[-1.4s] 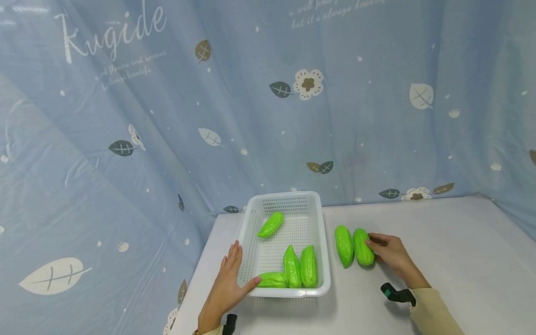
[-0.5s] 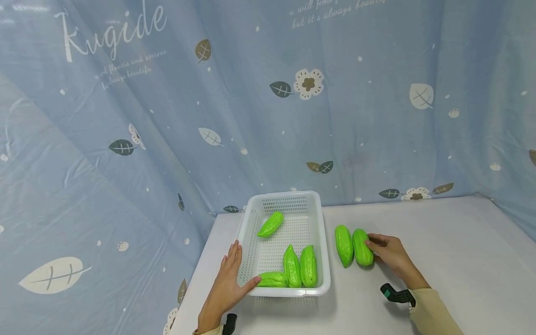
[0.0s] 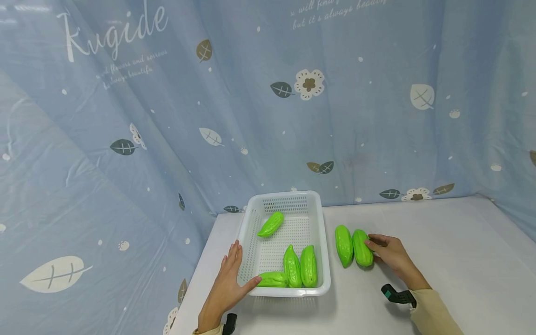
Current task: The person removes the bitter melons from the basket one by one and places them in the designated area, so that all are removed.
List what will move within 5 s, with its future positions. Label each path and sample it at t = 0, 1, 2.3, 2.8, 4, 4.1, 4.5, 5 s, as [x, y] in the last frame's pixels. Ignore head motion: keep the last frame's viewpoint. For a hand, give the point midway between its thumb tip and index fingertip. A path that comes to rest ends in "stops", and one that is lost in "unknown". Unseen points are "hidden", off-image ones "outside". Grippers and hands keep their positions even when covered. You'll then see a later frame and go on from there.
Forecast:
right hand: [368, 240] [376, 226] [348, 214] [325, 211] [300, 208] [299, 208] [293, 209] [287, 211]

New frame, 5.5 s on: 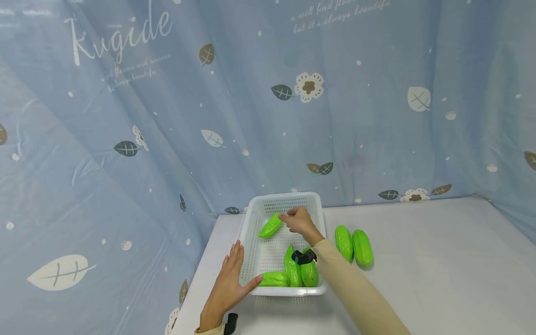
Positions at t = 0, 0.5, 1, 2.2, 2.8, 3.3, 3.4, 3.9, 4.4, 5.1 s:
green bitter melon: [271, 226] [271, 226] [271, 226] [271, 225] [274, 223] [272, 219] [273, 218] [273, 213] [277, 210] [290, 209]
right hand: [282, 215] [280, 220] [278, 224] [270, 228] [274, 226] [272, 221] [275, 219] [278, 213] [282, 211] [296, 210]

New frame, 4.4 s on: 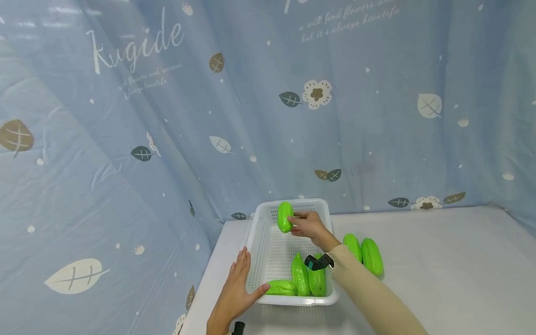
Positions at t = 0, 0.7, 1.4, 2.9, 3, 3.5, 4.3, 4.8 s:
green bitter melon: [285, 217] [297, 216] [314, 219] [363, 226] [366, 227] [382, 231] [391, 247] [393, 254]
right hand: [289, 218] [303, 217] [320, 220] [372, 228] [374, 229] [391, 234] [402, 248] [402, 254]

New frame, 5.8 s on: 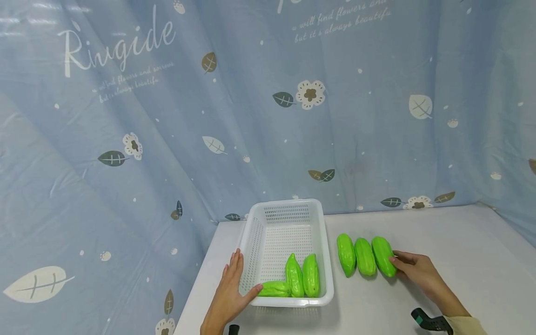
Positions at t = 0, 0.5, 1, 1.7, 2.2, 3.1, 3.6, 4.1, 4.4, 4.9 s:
right hand: [392, 257] [393, 257] [401, 251] [376, 229] [346, 223] [301, 231] [283, 239] [268, 251] [265, 257] [264, 269]

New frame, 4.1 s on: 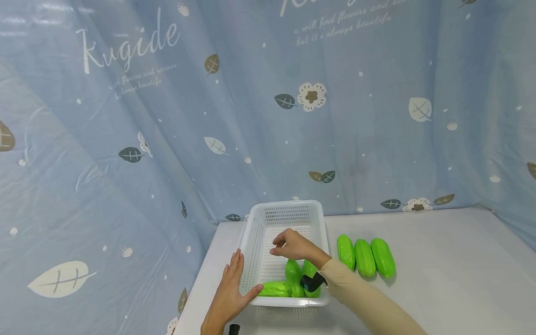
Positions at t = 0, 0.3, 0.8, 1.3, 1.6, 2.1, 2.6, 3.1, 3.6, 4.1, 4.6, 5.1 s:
green bitter melon: [274, 289] [274, 289] [274, 289] [274, 289] [274, 289] [275, 290] [273, 287] [274, 275] [279, 266] [286, 257] [297, 249] [314, 243]
right hand: [269, 251] [265, 258] [264, 269] [265, 281] [266, 287] [266, 292] [267, 285] [270, 271] [277, 264] [286, 254] [299, 246] [318, 242]

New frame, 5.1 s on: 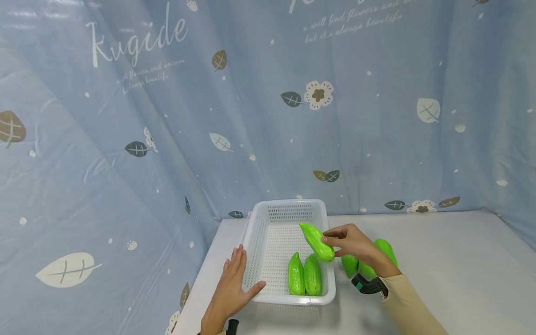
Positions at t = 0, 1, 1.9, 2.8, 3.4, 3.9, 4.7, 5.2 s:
green bitter melon: [317, 242] [369, 236] [402, 239] [408, 250] [408, 255] [407, 258] stops
right hand: [321, 240] [377, 235] [413, 238] [419, 249] [418, 254] [416, 256] stops

